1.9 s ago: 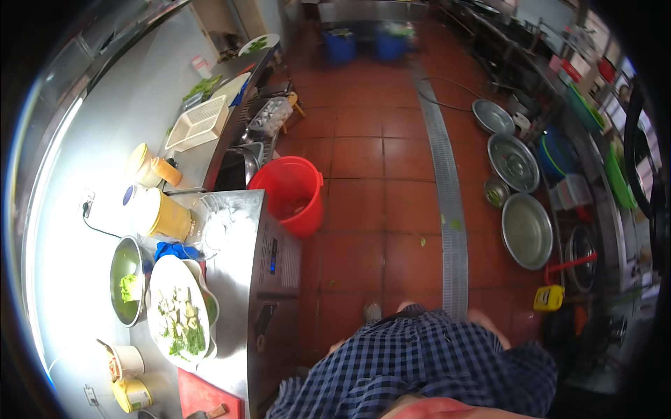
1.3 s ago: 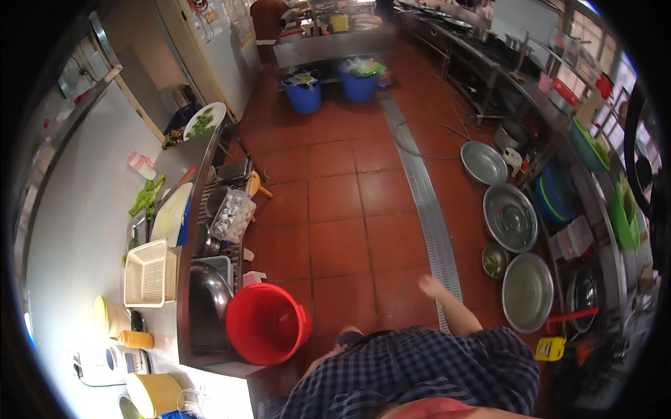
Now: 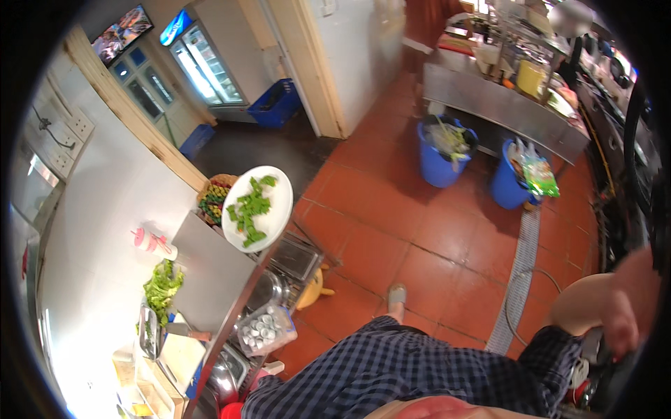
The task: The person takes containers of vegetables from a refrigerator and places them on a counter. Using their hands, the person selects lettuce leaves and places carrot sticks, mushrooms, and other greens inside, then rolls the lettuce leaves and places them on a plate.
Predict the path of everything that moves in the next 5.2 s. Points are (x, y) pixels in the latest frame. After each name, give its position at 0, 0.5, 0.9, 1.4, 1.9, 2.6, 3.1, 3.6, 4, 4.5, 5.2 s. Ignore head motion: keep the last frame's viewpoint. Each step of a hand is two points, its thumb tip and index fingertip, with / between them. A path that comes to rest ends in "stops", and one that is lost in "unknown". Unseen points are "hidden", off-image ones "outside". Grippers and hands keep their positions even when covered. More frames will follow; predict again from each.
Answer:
glass refrigerator door: hidden hidden (154, 123) (154, 123) (154, 123) (154, 123) (154, 123) (130, 174) (144, 142) (161, 133) (139, 156)
metal tray of pale vegetable sticks: hidden hidden hidden hidden hidden (88, 159) (88, 159) (88, 159) (88, 159) (88, 159) (115, 159)
left hand: (347, 345)/(347, 349) (370, 197)/(367, 198) (315, 164)/(314, 168) (301, 185)/(303, 191) (275, 172)/(280, 177) (262, 175)/(267, 176) (217, 169)/(219, 172) (186, 157)/(187, 164) (179, 144)/(182, 139) (167, 156)/(165, 162) (171, 156)/(169, 160)

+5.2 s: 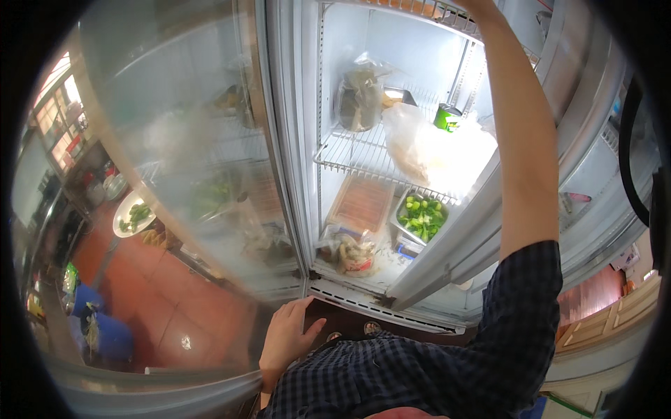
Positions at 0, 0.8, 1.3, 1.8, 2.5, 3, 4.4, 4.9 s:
metal tray of pale vegetable sticks: (355, 72) (332, 217) (316, 269) (325, 274) (324, 280) (323, 279) (330, 268) (344, 275)
stacked metal trays of leafy greens and carrots: (479, 27) (479, 27) (479, 27) (479, 27) (500, 32) (491, 20) hidden hidden
left hand: (323, 322)/(311, 298) (282, 314)/(293, 292) (288, 311)/(293, 280) (295, 314)/(295, 274) (300, 317)/(296, 282) (295, 317)/(293, 282) (282, 292)/(300, 264) (299, 267)/(324, 267)
right hand: outside (383, 268)/(394, 256) (382, 305)/(374, 289) outside (486, 32)/(470, 20) (482, 22)/(485, 17) unknown

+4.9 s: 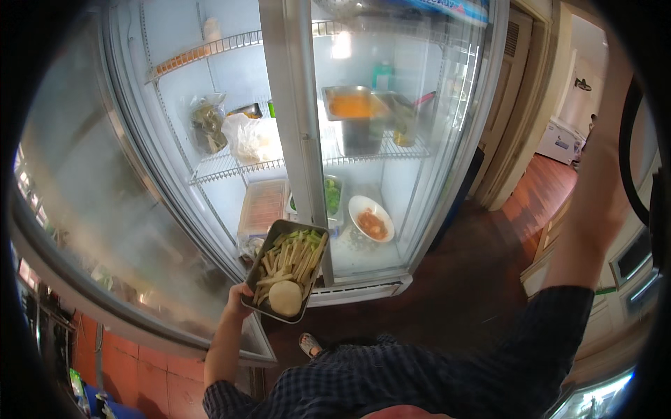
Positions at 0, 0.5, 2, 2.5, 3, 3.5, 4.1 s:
glass refrigerator door: (105, 215) (144, 218) hidden hidden hidden hidden hidden
metal tray of pale vegetable sticks: (286, 270) (345, 262) outside (115, 415) (97, 389) (81, 356) (70, 314)
stacked metal trays of leafy greens and carrots: hidden hidden (93, 340) (62, 291) (61, 289) (62, 293) (80, 240)
left hand: (249, 290)/(267, 276) (306, 290)/(319, 277) outside outside (113, 414)/(111, 405) (86, 378)/(89, 369) (72, 335)/(78, 327)

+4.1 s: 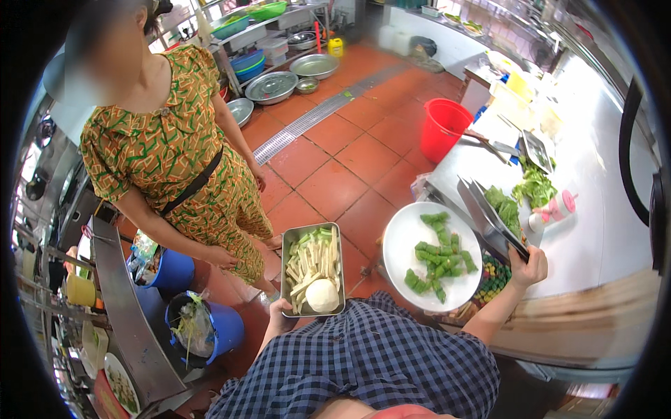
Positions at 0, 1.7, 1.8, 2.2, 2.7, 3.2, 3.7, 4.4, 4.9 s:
metal tray of pale vegetable sticks: (312, 269) (426, 153) (433, 153) (465, 173) (475, 171) stops
left hand: (288, 304)/(304, 285) (390, 158)/(409, 144) (396, 157)/(416, 144) (435, 166)/(440, 167) (442, 160)/(446, 168) (419, 133)/(418, 139) (441, 129)/(441, 136) (461, 121)/(463, 127) (469, 121)/(470, 126)
right hand: (513, 240)/(529, 248) (421, 186)/(431, 182) (425, 186)/(435, 182) (454, 196)/(461, 198) (464, 184)/(474, 187) (493, 225)/(515, 233) (495, 225)/(510, 234) (524, 236)/(529, 239) (512, 221)/(525, 239)

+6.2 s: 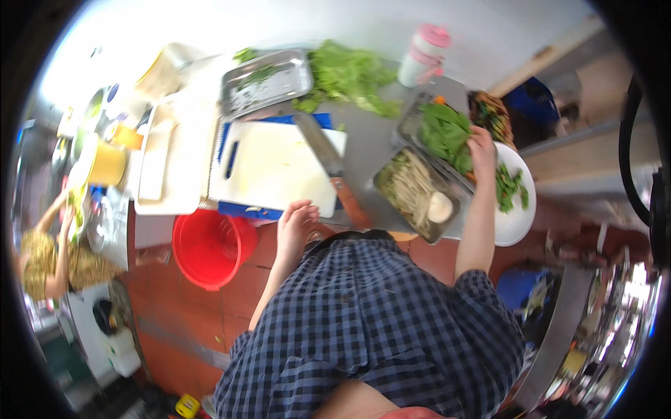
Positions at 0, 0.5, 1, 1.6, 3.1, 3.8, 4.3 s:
white plate of green leaf rolls: (503, 194) (498, 196) (497, 205) (544, 216) (285, 163) (291, 164) (292, 170)
left hand: (303, 208)/(309, 202) (305, 194)/(310, 190) (332, 191)/(335, 189) (340, 182)/(345, 180) (243, 213)/(255, 212) (238, 215)/(251, 211) (263, 232)/(263, 224)
right hand: (469, 141)/(472, 129) (506, 233)/(516, 244) (502, 245)/(502, 240) (546, 283)/(555, 272) (254, 229)/(245, 212) (286, 270)/(274, 267) (365, 216)/(354, 204)

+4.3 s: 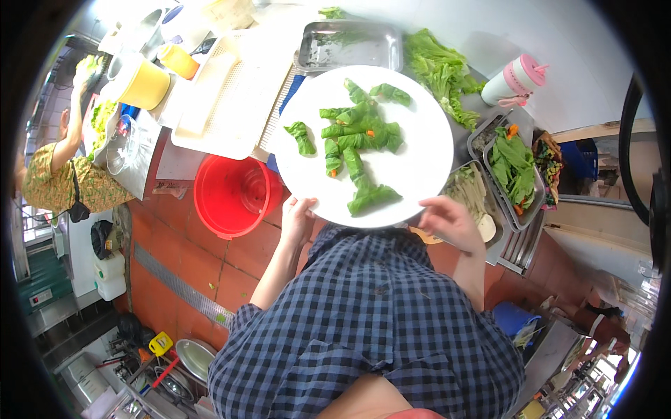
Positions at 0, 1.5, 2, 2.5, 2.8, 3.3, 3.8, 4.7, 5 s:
metal tray of pale vegetable sticks: (472, 201) (472, 201) (472, 201) (464, 207) (459, 205) (449, 187) (446, 176) stops
white plate of green leaf rolls: (363, 146) (235, 85) stops
single green leaf: hidden (515, 161) (508, 162) (539, 185) (532, 176) (516, 205) (456, 234) stops
left hand: (312, 200)/(314, 192) (329, 198)/(326, 202) (386, 210)/(385, 197) (447, 222)/(430, 218) (436, 212)/(423, 203) (432, 185)/(428, 172) (456, 224)/(460, 218) (448, 230)/(441, 227) (452, 226)/(447, 219)
right hand: (431, 218)/(422, 203) (505, 208)/(509, 206) (524, 160)/(527, 160) (543, 202)/(542, 200) (537, 191)/(536, 188) (525, 221)/(526, 216) (470, 222)/(469, 210) (468, 230)/(469, 226) (456, 222)/(455, 219)

